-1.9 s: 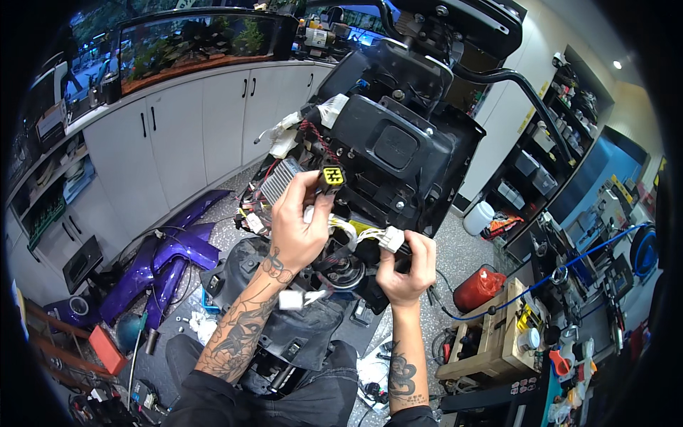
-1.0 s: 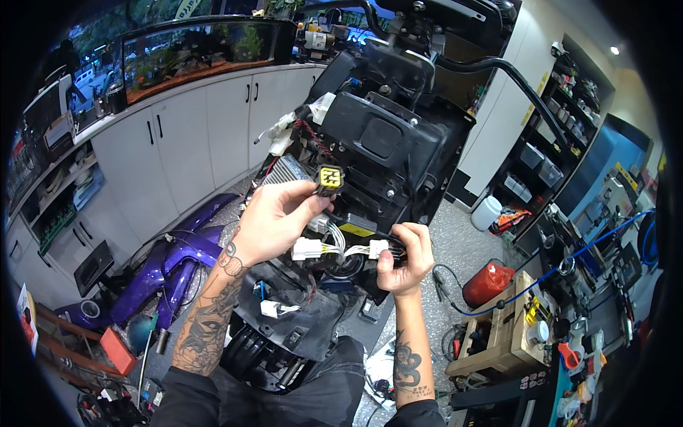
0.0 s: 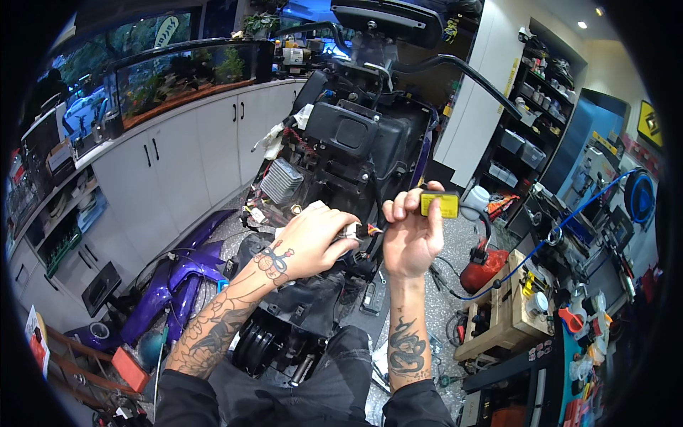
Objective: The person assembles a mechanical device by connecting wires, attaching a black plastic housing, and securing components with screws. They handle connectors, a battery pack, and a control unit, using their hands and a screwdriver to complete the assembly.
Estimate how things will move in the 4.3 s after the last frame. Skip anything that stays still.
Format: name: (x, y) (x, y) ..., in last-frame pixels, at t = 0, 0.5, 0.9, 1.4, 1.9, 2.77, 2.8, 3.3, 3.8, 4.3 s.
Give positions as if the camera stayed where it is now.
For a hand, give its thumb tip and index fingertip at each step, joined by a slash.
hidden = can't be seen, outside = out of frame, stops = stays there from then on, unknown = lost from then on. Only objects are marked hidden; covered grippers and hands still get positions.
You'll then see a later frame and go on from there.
wiring harness with white connectors and black control module: (390, 222) (370, 231) (349, 230) (346, 235) (329, 230) (342, 227) (341, 227) (340, 231) (347, 238) (354, 232)
left hand: (354, 245)/(354, 223) (333, 241)/(330, 231) (326, 232)/(330, 225) (340, 258)/(346, 225) (334, 249)/(336, 221) (316, 218)/(317, 210) (318, 220)/(317, 212) (324, 226)/(328, 230) (322, 247)/(342, 199) (321, 259)/(341, 190)
right hand: (441, 201)/(433, 183) (397, 273)/(407, 223) (337, 265)/(332, 229) (354, 247)/(367, 218) (341, 250)/(330, 222) (346, 225)/(362, 204) (346, 225)/(362, 203) (359, 232)/(357, 205) (357, 256)/(353, 226) (363, 246)/(355, 233)

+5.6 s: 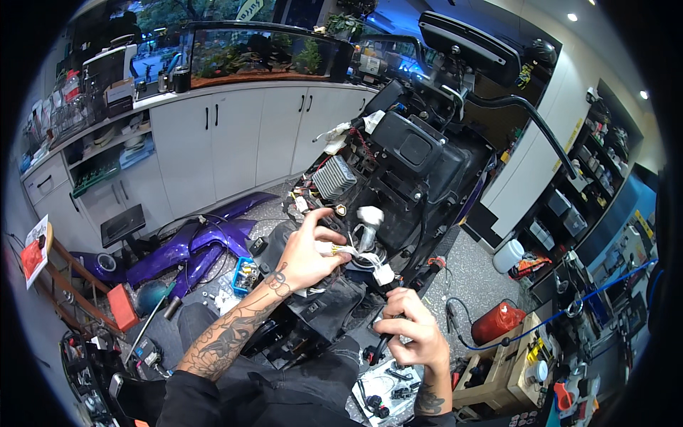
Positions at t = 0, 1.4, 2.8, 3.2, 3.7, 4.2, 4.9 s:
wiring harness with white connectors and black control module: (374, 267) (353, 306) (357, 306) (373, 294) (382, 275) (391, 244) (396, 236)
left hand: (346, 259)/(332, 213) (349, 291)/(354, 286) (366, 360)/(382, 353) (406, 332)/(424, 316) (375, 261)/(376, 252) (383, 215)/(379, 201) (384, 228)/(386, 215)
right hand: (394, 339)/(378, 326) (396, 225)/(406, 213) (430, 284)/(439, 272) (384, 311)/(397, 286) (398, 276)/(393, 265) (412, 242)/(407, 235) (391, 239)/(399, 236)

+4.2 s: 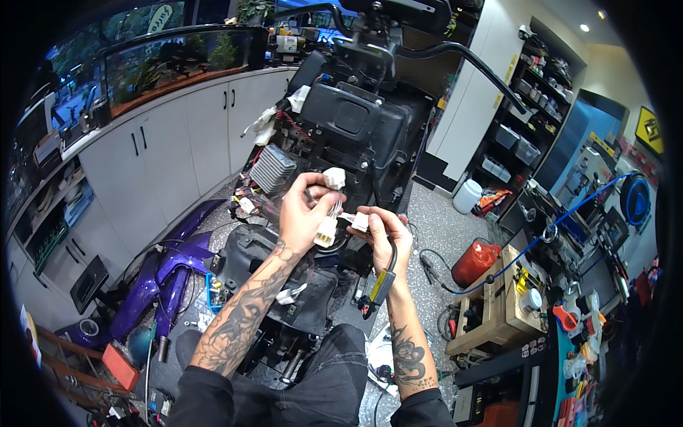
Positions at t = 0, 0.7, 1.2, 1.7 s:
wiring harness with white connectors and black control module: (352, 222) (355, 212) (377, 218) (368, 214)
left hand: (335, 194)/(328, 181) (341, 208)/(339, 194) (358, 228)/(348, 212) (355, 230)/(343, 209)
right hand: (373, 214)/(365, 207) (350, 217)/(358, 211) (382, 197)/(385, 208) (375, 182)/(378, 184)

